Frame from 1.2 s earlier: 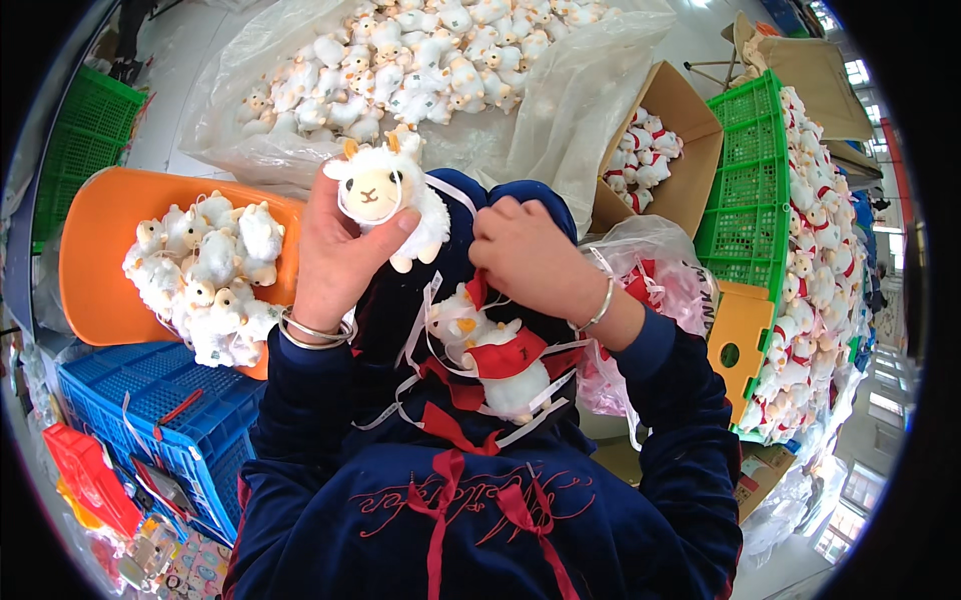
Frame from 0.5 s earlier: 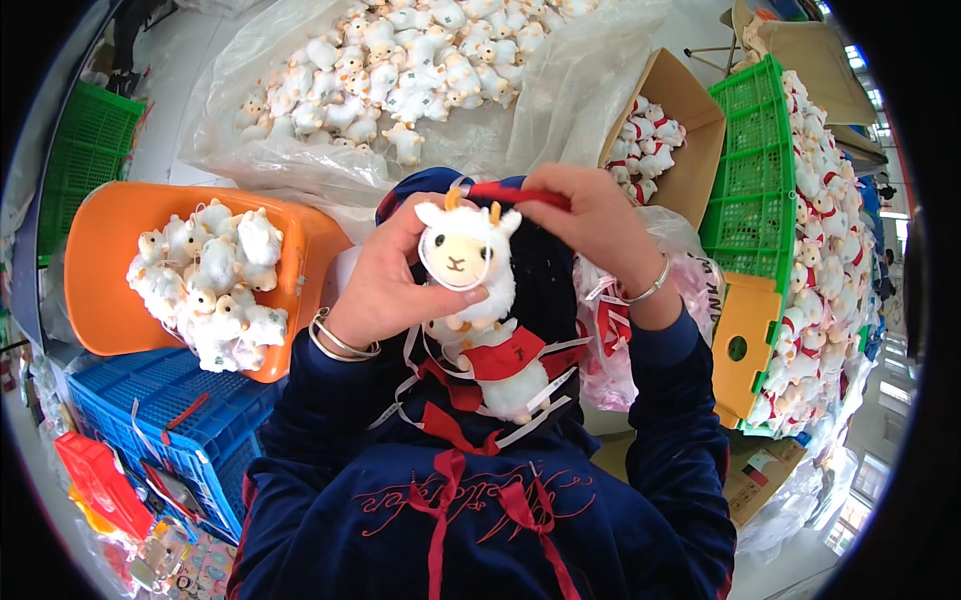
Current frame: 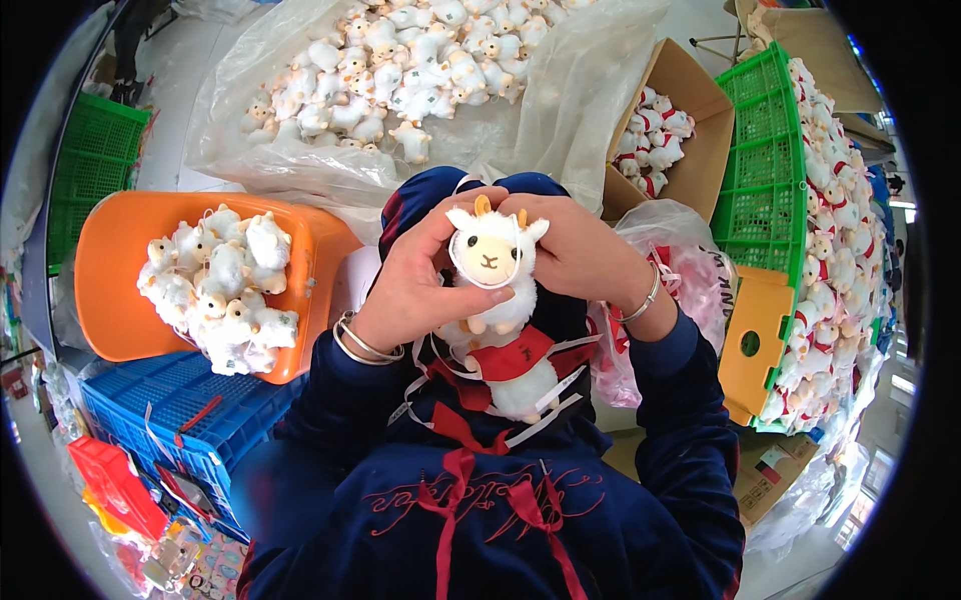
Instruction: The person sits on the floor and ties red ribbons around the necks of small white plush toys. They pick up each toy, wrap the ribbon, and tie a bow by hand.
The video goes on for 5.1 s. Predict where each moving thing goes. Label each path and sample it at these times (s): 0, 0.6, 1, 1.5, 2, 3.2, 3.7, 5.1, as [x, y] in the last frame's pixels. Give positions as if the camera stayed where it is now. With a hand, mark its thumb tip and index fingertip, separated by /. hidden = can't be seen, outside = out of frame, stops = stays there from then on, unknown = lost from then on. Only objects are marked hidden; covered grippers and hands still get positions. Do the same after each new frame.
red bib with white ribbons: [526, 212] [535, 236] [541, 253] [509, 255] [511, 261] [542, 271] [493, 263] [492, 251]
left hand: [510, 290]/[502, 198] [503, 297]/[496, 236] [503, 274]/[490, 231] [474, 261]/[478, 251] [472, 283]/[467, 272] [475, 287]/[467, 284] [477, 273]/[454, 268] [485, 255]/[478, 246]
right hand: [509, 250]/[494, 233] [522, 256]/[519, 243] [526, 262]/[523, 251] [515, 273]/[518, 248] [514, 286]/[516, 251] [518, 306]/[524, 258] [504, 277]/[534, 257] [495, 249]/[502, 239]

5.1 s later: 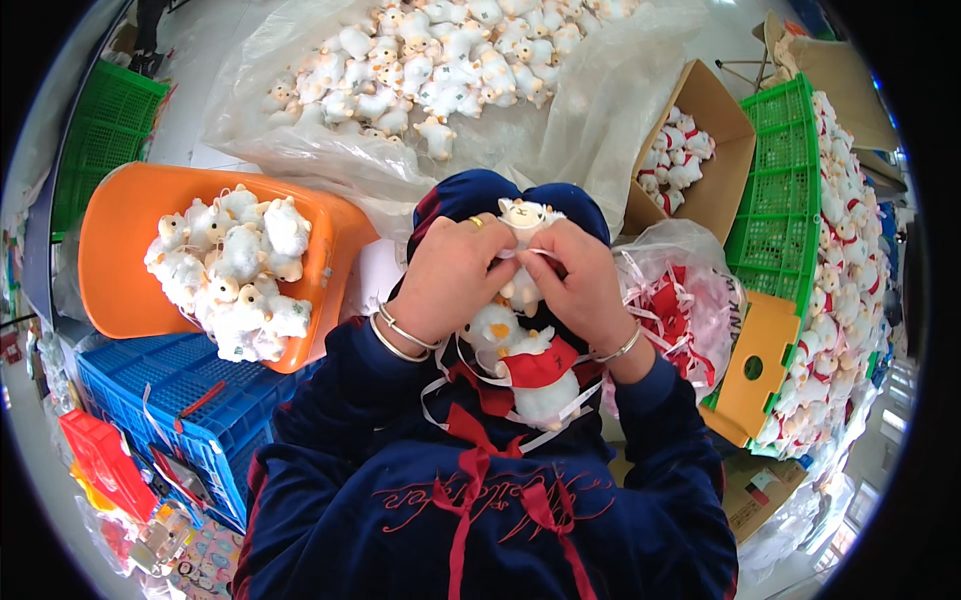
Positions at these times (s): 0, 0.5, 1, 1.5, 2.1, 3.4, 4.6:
red bib with white ribbons: [522, 258] [533, 244] [538, 245] [541, 239] [537, 235] [556, 237] [548, 234]
left hand: [514, 262]/[509, 252] [518, 251]/[519, 240] [531, 252]/[550, 231] [545, 251]/[552, 232] [545, 245]/[546, 231] [529, 248]/[528, 236] [534, 234]/[534, 225]
right hand: [525, 256]/[533, 247] [541, 250]/[544, 239] [543, 256]/[537, 240] [547, 244]/[537, 229] [564, 229]/[550, 212] [568, 206]/[564, 200] [567, 247]/[567, 254]

